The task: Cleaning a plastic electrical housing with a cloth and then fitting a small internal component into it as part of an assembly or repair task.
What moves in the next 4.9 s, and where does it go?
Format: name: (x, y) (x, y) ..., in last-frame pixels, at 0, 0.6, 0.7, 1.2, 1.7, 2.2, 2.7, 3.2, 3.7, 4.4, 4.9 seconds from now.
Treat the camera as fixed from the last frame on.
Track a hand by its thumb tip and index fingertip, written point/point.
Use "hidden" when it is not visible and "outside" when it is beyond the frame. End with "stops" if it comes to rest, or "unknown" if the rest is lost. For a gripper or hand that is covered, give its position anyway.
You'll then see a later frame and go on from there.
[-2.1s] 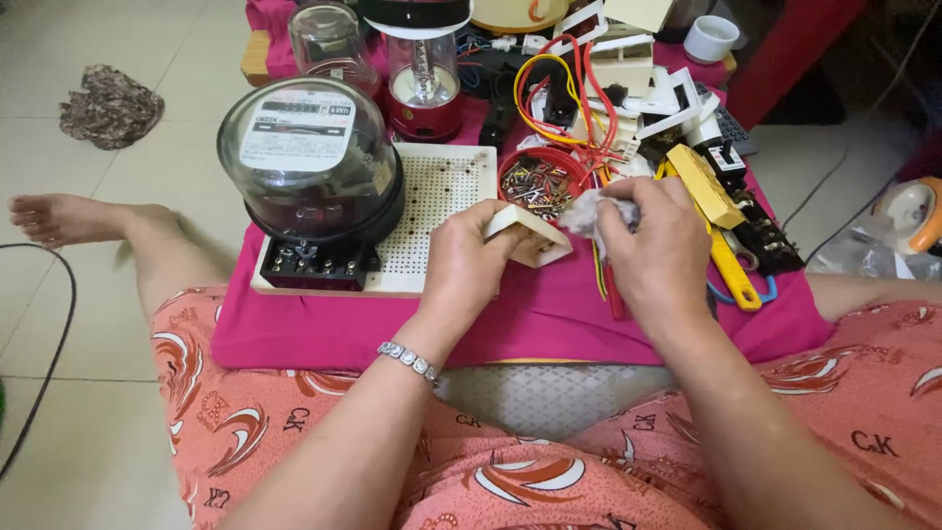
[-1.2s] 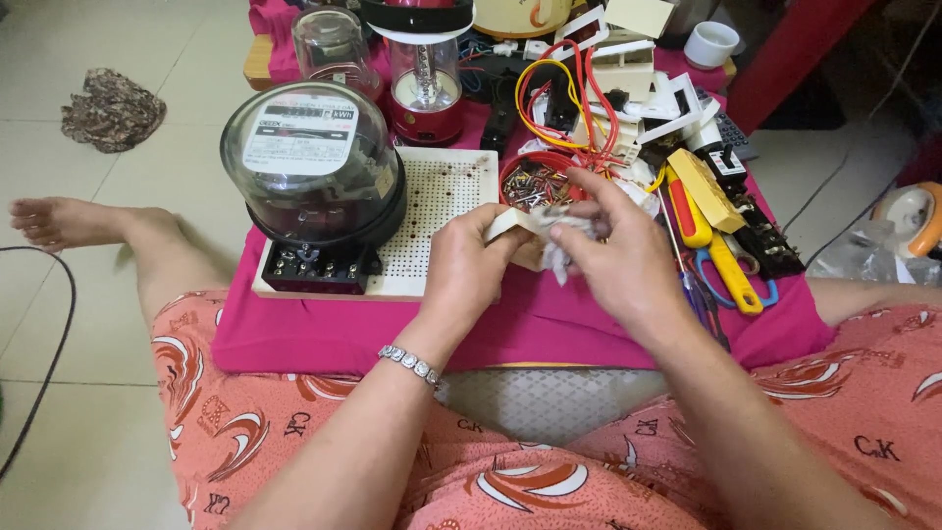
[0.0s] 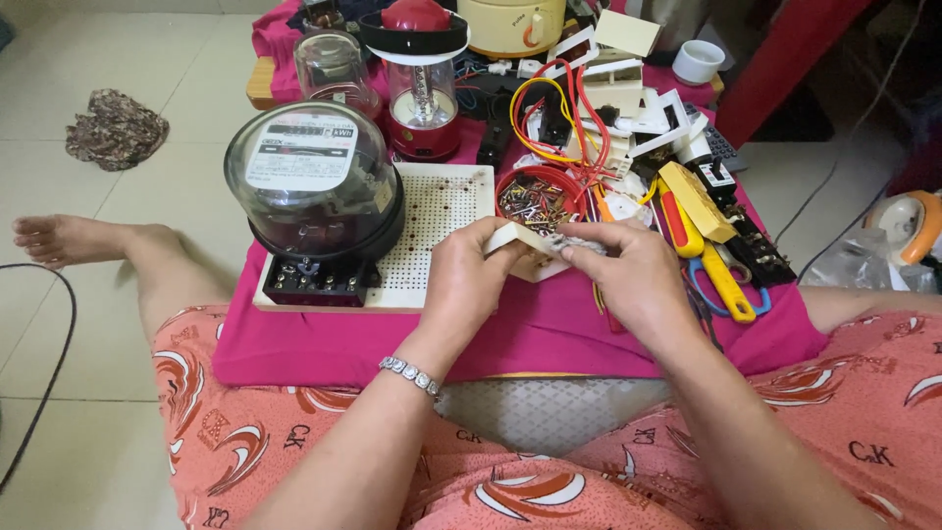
cream plastic socket housing: (527, 250) (523, 250) (527, 251) (528, 255) (525, 254) (527, 257) (519, 253) (529, 249) (470, 196) hidden hidden
small white cloth: (574, 244) (560, 246) (574, 257) (574, 260) (581, 261) (582, 258) (575, 248) (590, 228) (577, 245) stops
small black circuit breaker: (495, 144) (495, 144) (495, 144) (495, 144) (495, 144) (495, 144) (495, 144) (495, 144) (495, 144) (495, 144) (466, 129)
left hand: (520, 250)/(524, 235) (517, 249)/(519, 233) (518, 247)/(520, 232) (518, 257)/(527, 234) (510, 248)/(519, 234) (510, 257)/(518, 242) (507, 253)/(511, 237) (507, 243)/(500, 239) (454, 215)/(468, 166) (501, 211)/(498, 174) (495, 173)/(482, 138)
right hand: (568, 262)/(563, 233) (564, 252)/(559, 236) (578, 261)/(575, 248) (576, 264)/(570, 250) (576, 267)/(568, 253) (573, 268)/(569, 250) (571, 253)/(568, 239) (591, 217)/(590, 206) (581, 234)/(578, 225) (577, 230)/(573, 225) (573, 224)/(569, 217)

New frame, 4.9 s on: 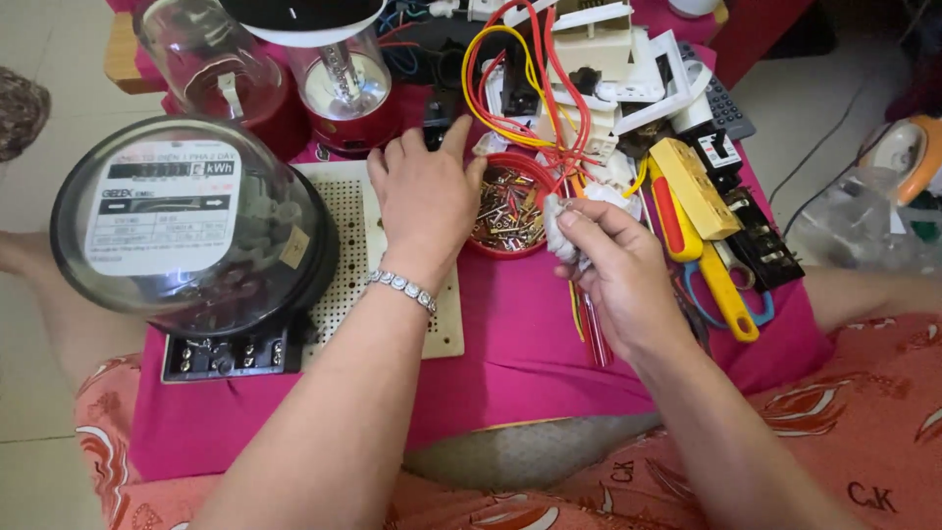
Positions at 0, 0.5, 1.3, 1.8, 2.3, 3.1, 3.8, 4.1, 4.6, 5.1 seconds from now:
small white cloth: (561, 231) (577, 227) (532, 240) (508, 236) (601, 252) hidden hidden hidden hidden hidden
small black circuit breaker: (443, 115) (473, 162) (498, 250) (483, 256) (505, 254) stops
orange tester screwdriver: (578, 188) (578, 188) (578, 188) (578, 188) (578, 188) (578, 188) (578, 188) (587, 229) (636, 220) (628, 230)
red-handled screwdriver: (596, 333) (596, 333) (596, 333) (596, 333) (596, 333) (610, 323) (629, 343) stops
left hand: (481, 160)/(467, 123) (478, 194)/(487, 146) (524, 265)/(501, 229) (514, 266)/(493, 241) (520, 265)/(492, 237) (517, 266)/(491, 239) (518, 268)/(492, 241) (519, 269)/(493, 240) stops
right hand: (562, 213)/(558, 205) (580, 208)/(577, 201) (530, 244)/(525, 218) (502, 240)/(494, 219) (611, 245)/(588, 233) (608, 273)/(632, 284) (653, 266)/(688, 270) (614, 239)/(637, 247) (673, 249)/(697, 248) (607, 256)/(617, 259)

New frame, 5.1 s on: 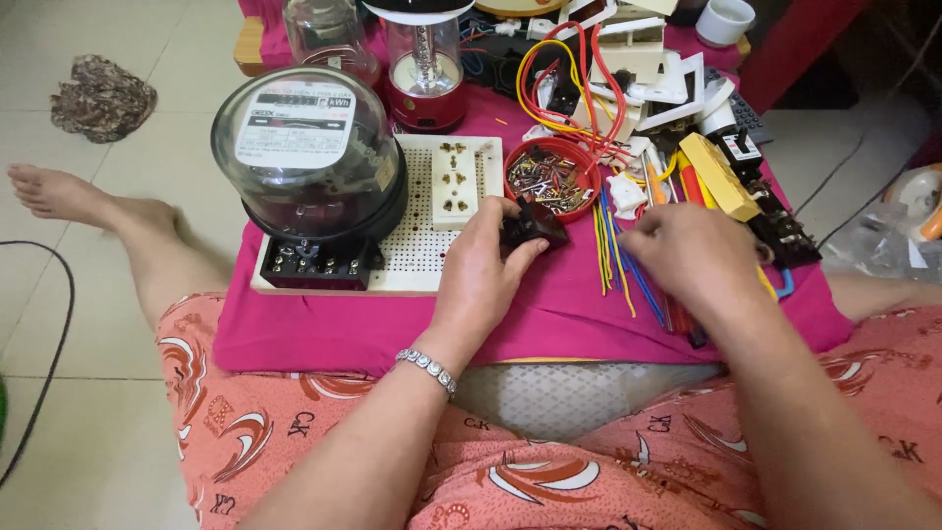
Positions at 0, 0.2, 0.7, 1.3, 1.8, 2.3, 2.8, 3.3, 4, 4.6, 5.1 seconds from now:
small white cloth: hidden hidden hidden hidden hidden (566, 206) (562, 224) (551, 230) (574, 237) stops
bunch of short yellow and blue wires: (615, 255) (610, 244) (629, 307) stops
left hand: (547, 247)/(518, 216) (546, 246)/(517, 217) (541, 247)/(515, 218) (542, 248)/(516, 219) (549, 246)/(518, 218) (544, 249)/(530, 195) (545, 249)/(533, 202) (537, 249)/(529, 200) (542, 246)/(534, 198) (544, 251)/(539, 198) (544, 251)/(540, 202)
right hand: (628, 238)/(638, 242) (603, 258)/(626, 259) (646, 248)/(660, 249) (656, 249)/(656, 248) (646, 242)/(639, 235) (570, 222)/(560, 179) (562, 232)/(557, 209) (553, 233)/(544, 209) (578, 244)/(570, 224) (585, 235)/(575, 218) (588, 245)/(581, 228)

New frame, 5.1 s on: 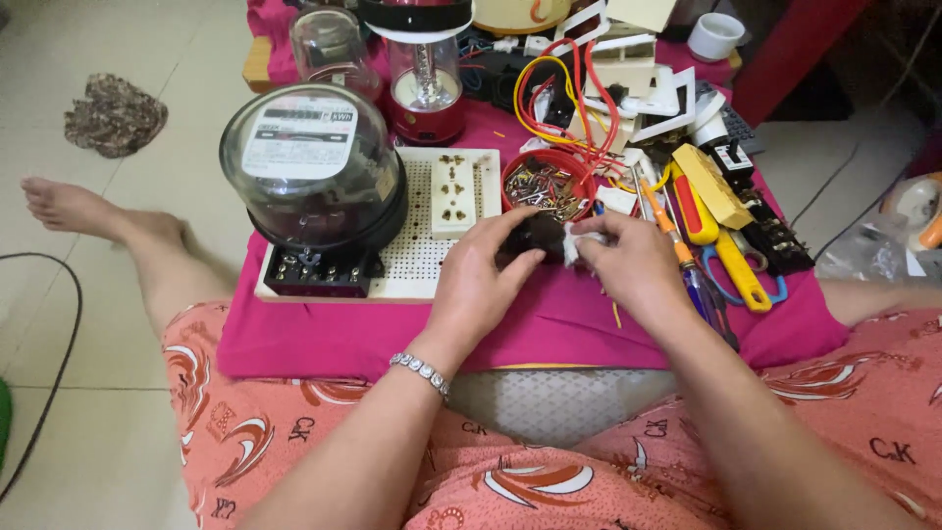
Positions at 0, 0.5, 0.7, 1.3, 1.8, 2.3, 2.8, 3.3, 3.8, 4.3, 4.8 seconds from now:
small white cloth: (577, 243) (567, 239) (571, 252) (585, 244) (566, 234) (570, 233) (546, 220) (558, 229) (547, 240) (547, 244) (547, 249)
small black circuit breaker: (536, 237) (530, 251) (528, 253) (537, 253) (532, 252) (537, 250) (538, 255) (532, 249) (519, 249) (522, 256) (521, 257)
left hand: (540, 257)/(536, 209) (540, 275)/(531, 221) (538, 272)/(528, 217) (542, 277)/(525, 209) (541, 281)/(536, 229) (543, 270)/(546, 223) (547, 274)/(532, 238) (542, 275)/(530, 231) (536, 277)/(523, 196) (539, 285)/(536, 198) (539, 287)/(537, 201)
right hand: (584, 251)/(577, 235) (566, 244)/(566, 226) (571, 258)/(567, 239) (597, 252)/(584, 233) (581, 243)/(559, 222) (575, 233)/(561, 211) (547, 235)/(533, 206) (558, 235)/(540, 209) (546, 247)/(533, 224) (545, 250)/(536, 228) (545, 254)/(531, 231)

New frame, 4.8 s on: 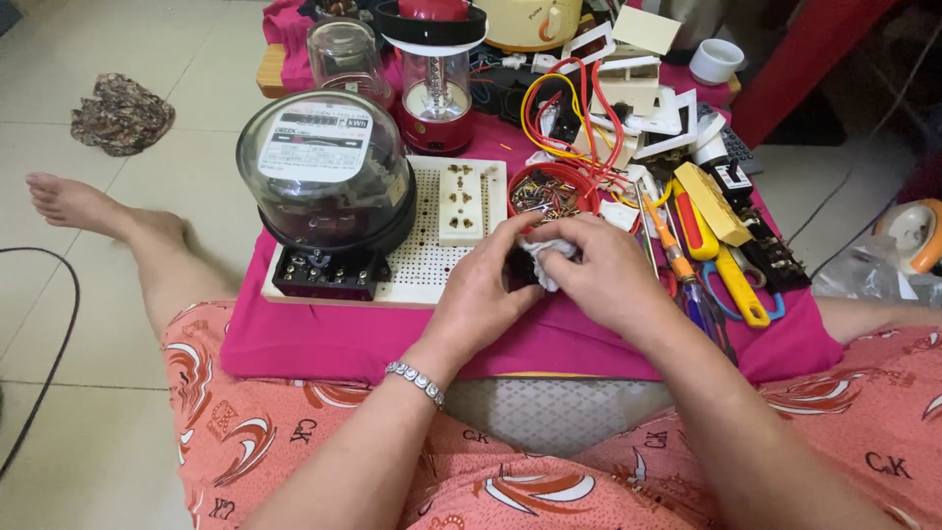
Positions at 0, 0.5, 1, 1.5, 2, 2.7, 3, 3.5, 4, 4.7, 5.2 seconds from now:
small white cloth: (549, 259) (587, 268) (596, 262) (573, 253) (570, 264) (579, 256) (577, 262) (577, 263) (572, 253) stops
small black circuit breaker: (524, 266) (548, 268) (540, 254) (532, 262) stops
left hand: (541, 296)/(542, 211) (540, 294)/(551, 239) (543, 279)/(533, 233) (556, 289)/(541, 235) (546, 285)/(538, 238) (547, 291)/(541, 245) stops
right hand: (547, 264)/(533, 241) (591, 265)/(586, 266) (609, 246)/(597, 248) (570, 255)/(562, 236) (571, 264)/(566, 256) (569, 266)/(564, 245) (568, 267)/(564, 254) (564, 257)/(559, 241) (573, 247)/(566, 227) (567, 248)/(567, 237) (569, 254)/(563, 235)

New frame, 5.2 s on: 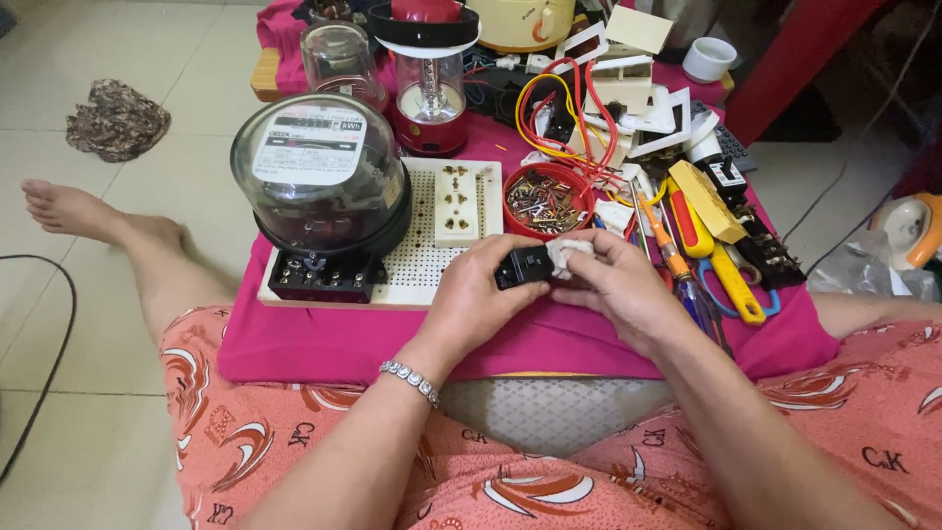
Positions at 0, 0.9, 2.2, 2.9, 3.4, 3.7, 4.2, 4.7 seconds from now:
small white cloth: (567, 256) (568, 248) (571, 250) (581, 244) (575, 243) (576, 238) (604, 236) (598, 223)
small black circuit breaker: (524, 266) (529, 263) (529, 260) (527, 254) (533, 259) (525, 246) (529, 245) (553, 242)
left hand: (542, 294)/(538, 245) (543, 287)/(541, 242) (547, 287)/(539, 239) (549, 274)/(537, 230) (550, 278)/(539, 237) (546, 264)/(531, 225) (551, 270)/(537, 225) (559, 272)/(556, 212)
right hand: (565, 255)/(558, 236) (567, 249)/(567, 236) (576, 241)/(569, 233) (579, 236)/(570, 224) (572, 236)/(566, 223) (579, 220)/(573, 209) (597, 211)/(595, 205) (594, 236)/(597, 204)

